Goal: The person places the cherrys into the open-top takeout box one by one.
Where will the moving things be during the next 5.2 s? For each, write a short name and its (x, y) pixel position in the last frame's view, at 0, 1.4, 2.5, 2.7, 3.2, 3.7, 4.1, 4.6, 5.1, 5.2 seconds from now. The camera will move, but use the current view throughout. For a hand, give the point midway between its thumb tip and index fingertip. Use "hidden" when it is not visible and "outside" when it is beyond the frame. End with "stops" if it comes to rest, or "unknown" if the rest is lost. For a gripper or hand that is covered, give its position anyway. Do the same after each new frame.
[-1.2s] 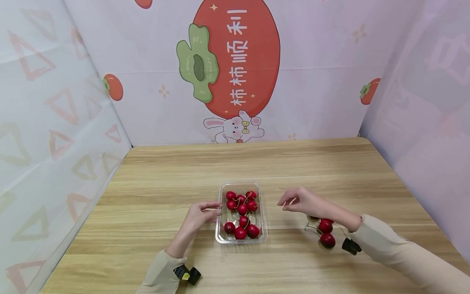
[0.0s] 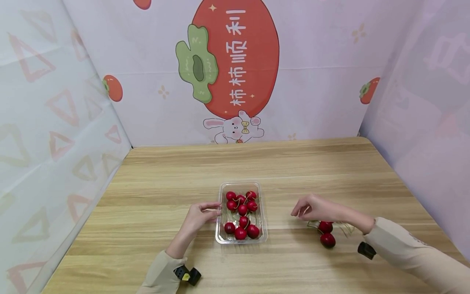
pair of red cherries joined at the stem: (327, 233) (327, 233) (325, 236) (324, 237) (316, 239) (307, 234) (301, 228) (292, 221) (282, 215) (280, 213)
right hand: (298, 220) (305, 228) (307, 228) (308, 227) (309, 226) (304, 221) (300, 215) (293, 208) (285, 202) (282, 200)

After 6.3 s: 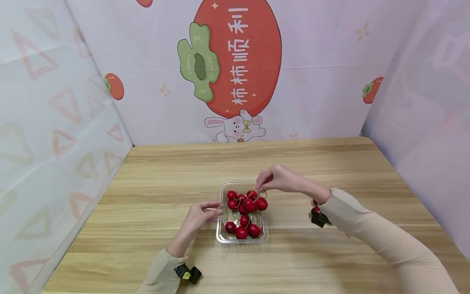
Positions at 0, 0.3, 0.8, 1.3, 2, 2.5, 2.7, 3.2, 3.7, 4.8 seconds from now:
pair of red cherries joined at the stem: (256, 204) (251, 205) (249, 207) (248, 209) (246, 210) (245, 211) (245, 211) stops
right hand: (258, 192) (254, 192) (251, 194) (250, 196) (249, 199) (248, 201) (248, 203) (252, 198) (263, 191) (290, 187)

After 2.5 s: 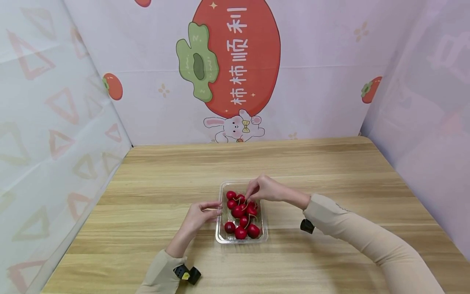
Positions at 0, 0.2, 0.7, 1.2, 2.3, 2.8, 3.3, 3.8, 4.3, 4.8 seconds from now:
right hand: (248, 201) (247, 203) (251, 198) (262, 191) (289, 187) (304, 189) (317, 193) (326, 197) (331, 201) (333, 206)

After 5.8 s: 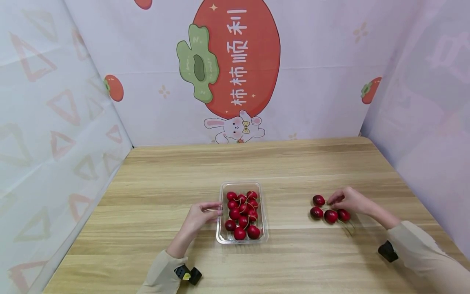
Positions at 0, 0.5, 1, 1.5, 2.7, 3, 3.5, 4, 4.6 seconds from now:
pair of red cherries joined at the stem: (317, 207) (317, 206) (317, 206) (317, 207) (307, 201) (303, 199) (296, 198) (286, 198) (272, 200)
right hand: (331, 207) (330, 206) (328, 205) (328, 202) (321, 192) (317, 191) (309, 189) (299, 189) (285, 191)

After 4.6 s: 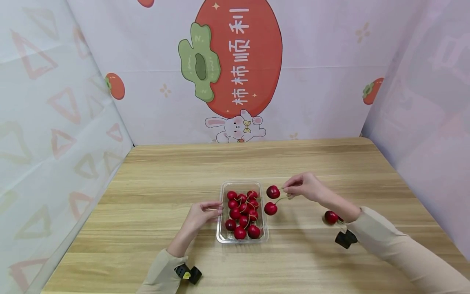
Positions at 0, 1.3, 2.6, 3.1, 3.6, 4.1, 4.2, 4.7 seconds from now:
pair of red cherries joined at the stem: (272, 200) (244, 209) (237, 217) (237, 219) (238, 219) stops
right hand: (285, 191) (254, 199) (247, 206) (247, 207) (246, 207) (249, 207) (251, 208) (261, 207)

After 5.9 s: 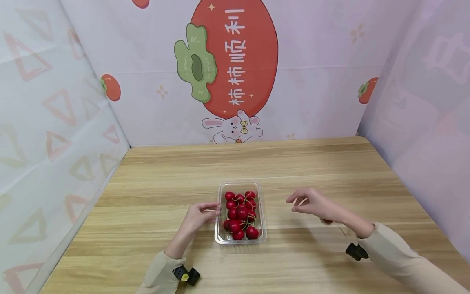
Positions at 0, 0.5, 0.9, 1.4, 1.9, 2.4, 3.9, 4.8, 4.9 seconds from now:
right hand: (290, 208) (306, 209) (317, 212) (328, 217) (337, 220) (347, 224) (347, 233) stops

